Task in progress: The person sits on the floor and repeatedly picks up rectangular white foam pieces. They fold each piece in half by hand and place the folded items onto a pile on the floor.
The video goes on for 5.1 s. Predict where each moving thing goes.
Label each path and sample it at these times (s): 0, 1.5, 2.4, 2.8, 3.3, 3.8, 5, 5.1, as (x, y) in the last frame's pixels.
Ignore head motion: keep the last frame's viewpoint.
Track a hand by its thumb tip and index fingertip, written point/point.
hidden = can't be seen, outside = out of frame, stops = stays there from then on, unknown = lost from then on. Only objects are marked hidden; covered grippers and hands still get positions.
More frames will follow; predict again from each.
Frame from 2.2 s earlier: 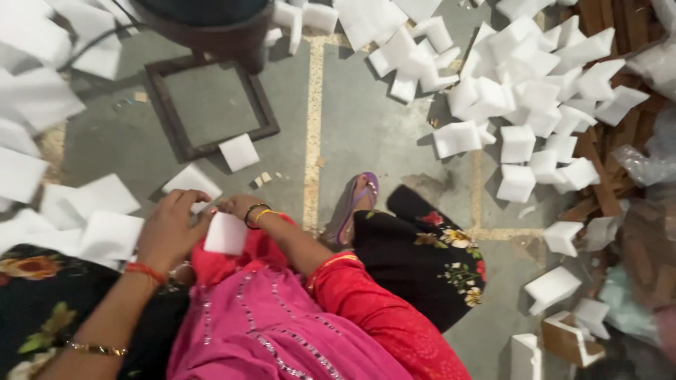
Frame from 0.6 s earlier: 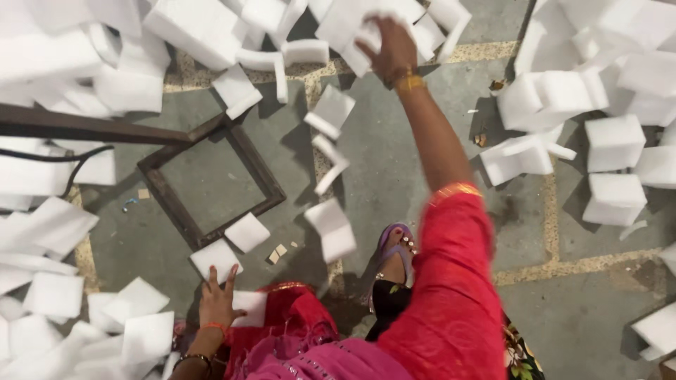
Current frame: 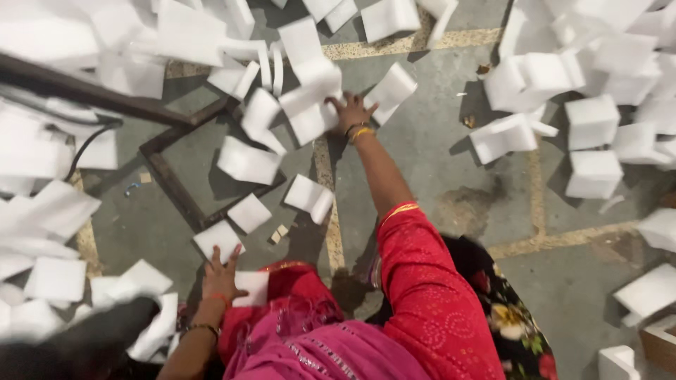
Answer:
flat white foam square: (218, 242) (242, 187) (261, 298) (249, 262) (241, 288) (229, 263) (245, 238) (251, 206)
folded white foam piece: (309, 197) (300, 212) outside (174, 362) (186, 329) (126, 360) (209, 294) (222, 257)
flat white foam square: (250, 288) (86, 349) stops
folded white foam piece: (312, 106) (293, 185) stops
folded white foam piece: (389, 93) (326, 223) stops
left hand: (249, 294)/(238, 244) (250, 191)/(234, 183) (253, 255)/(303, 242) (238, 240)/(278, 224) (233, 257)/(285, 242) (202, 269)/(235, 206) (200, 235)/(243, 180) (206, 205)/(246, 160)
right hand: (329, 135)/(326, 100) (309, 210)/(306, 195) (336, 292)/(285, 329) (325, 333)/(282, 306) (315, 318)/(287, 318) (283, 303)/(320, 224) (296, 251)/(320, 183) (297, 225)/(316, 158)

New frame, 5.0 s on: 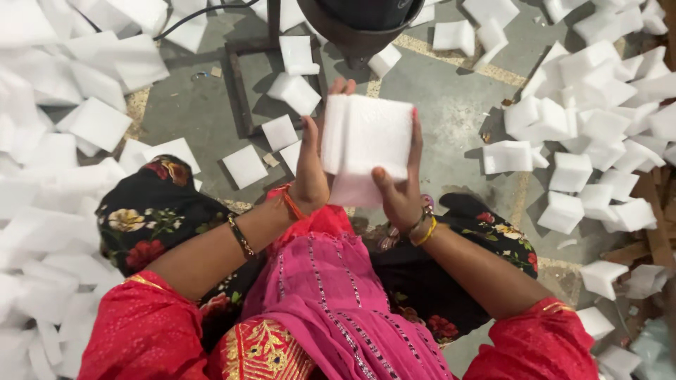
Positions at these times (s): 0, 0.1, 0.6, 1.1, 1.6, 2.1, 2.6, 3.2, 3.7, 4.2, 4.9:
flat white foam square: (336, 134) (339, 109) (364, 60) (334, 160) (328, 177) (327, 177) (323, 144) (332, 146) (361, 52) (353, 123) (345, 161)
folded white foam piece: (378, 146) (377, 122) (400, 79) (378, 164) (374, 179) (374, 179) (372, 144) (375, 139) (396, 49) (389, 121) (393, 160)
left hand: (301, 112)/(343, 79) (301, 89)/(341, 64) (326, 11)/outside (323, 152)/(347, 110) (337, 178)/(345, 140) (348, 199)/(342, 131) (355, 179)/(320, 90) (299, 118)/(332, 84) outside (342, 98)/(355, 63) (343, 194)/(357, 137)
right hand: (372, 166)/(416, 111) (382, 142)/(415, 88) (422, 67)/(437, 20) (373, 200)/(429, 137) (368, 219)/(424, 157) (370, 217)/(424, 146) (363, 196)/(422, 111) (360, 166)/(420, 99) (410, 28)/outside (395, 129)/(429, 93) (387, 212)/(425, 196)

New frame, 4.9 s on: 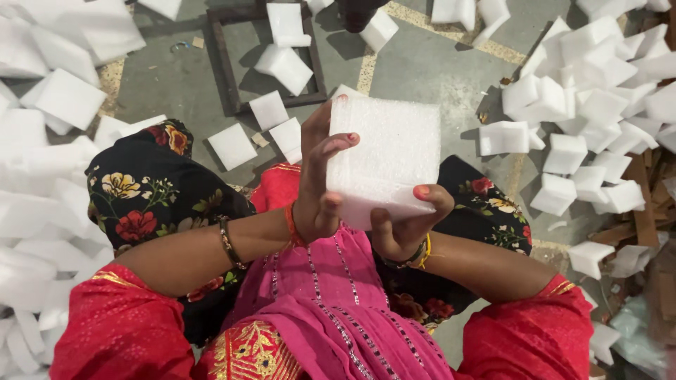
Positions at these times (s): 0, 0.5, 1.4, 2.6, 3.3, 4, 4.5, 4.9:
flat white foam square: (336, 158) (338, 128) (334, 132) hidden hidden hidden hidden hidden
folded white foam piece: (386, 156) (389, 123) (376, 137) hidden hidden hidden hidden hidden
flat white foam square: (231, 146) (231, 146) (231, 146) (231, 146) hidden hidden hidden (311, 138)
folded white foam piece: hidden hidden hidden (282, 165) (285, 179) (253, 181) (225, 182) (381, 191)
left hand: (336, 194)/(349, 133) (371, 142)/(354, 81) (332, 184)/(347, 118) (209, 127)/(205, 91) (193, 118)/(186, 78) (152, 131)/(138, 98) (202, 100)/(196, 78) (305, 150)/(289, 110)
right hand: (380, 209)/(418, 192) (401, 143)/(430, 103) (397, 136)/(408, 110) (273, 147)/(274, 126) (255, 152)/(252, 138) (201, 147)/(196, 135) (255, 184)/(245, 185) (361, 180)/(336, 153)

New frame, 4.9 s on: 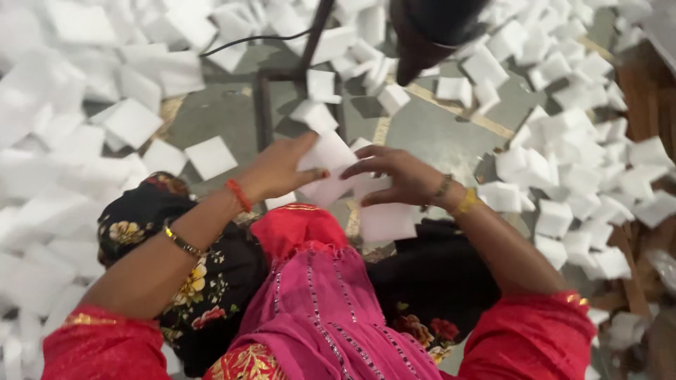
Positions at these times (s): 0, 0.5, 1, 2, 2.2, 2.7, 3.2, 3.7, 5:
flat white foam square: (327, 167) (329, 167) (331, 225) (341, 154) (340, 152) (360, 110) (370, 98) (357, 172) (337, 162)
folded white foam piece: (386, 214) (385, 155) (350, 195) (378, 181) (375, 181) (394, 120) (398, 117) (396, 167) (383, 154)
left hand: (322, 174)/(313, 140) (335, 183)/(343, 142) (335, 169)/(371, 183) (335, 150)/(354, 126) (330, 144)/(356, 126) (343, 78)/(381, 81) (362, 59)/(385, 70) (354, 140)/(372, 124) (375, 190)/(359, 110)
right hand: (369, 203)/(351, 177) (378, 206)/(390, 171) (355, 227)/(361, 200) (364, 222)/(426, 166) (362, 223)/(419, 169) (395, 134)/(426, 94) (421, 95)/(429, 75) (380, 206)/(440, 156) (377, 209)/(430, 130)

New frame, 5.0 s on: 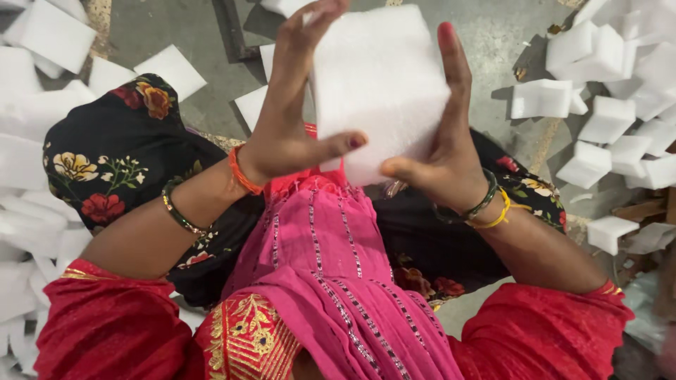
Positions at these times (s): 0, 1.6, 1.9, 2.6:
flat white foam square: (322, 95) hidden (362, 37) (350, 103)
folded white foam piece: (380, 90) hidden (397, 36) (417, 98)

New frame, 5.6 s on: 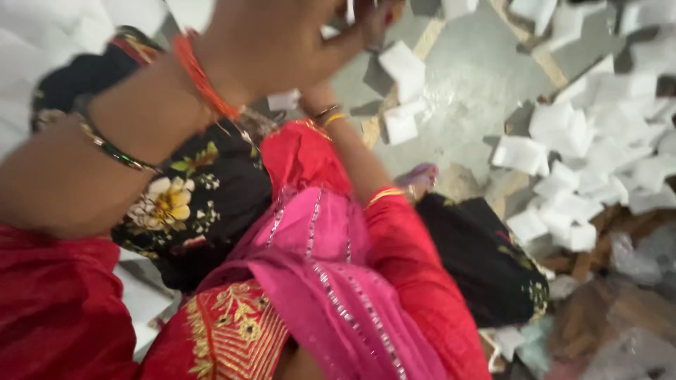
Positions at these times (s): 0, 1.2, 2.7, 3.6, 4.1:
folded white foam piece: (402, 121) (442, 62) (525, 133) (573, 158) (565, 160)
flat white foam square: hidden hidden (390, 147) (431, 120) (447, 113)
left hand: (388, 26)/(378, 19) (325, 42)/(330, 35) (397, 160)/(412, 150) (432, 116)/(448, 96) (465, 91)/(472, 55)
right hand: (291, 86)/(283, 67) (419, 77)/(423, 70) (437, 213)/(458, 203) (453, 186)/(510, 135) (541, 168)/(616, 136)

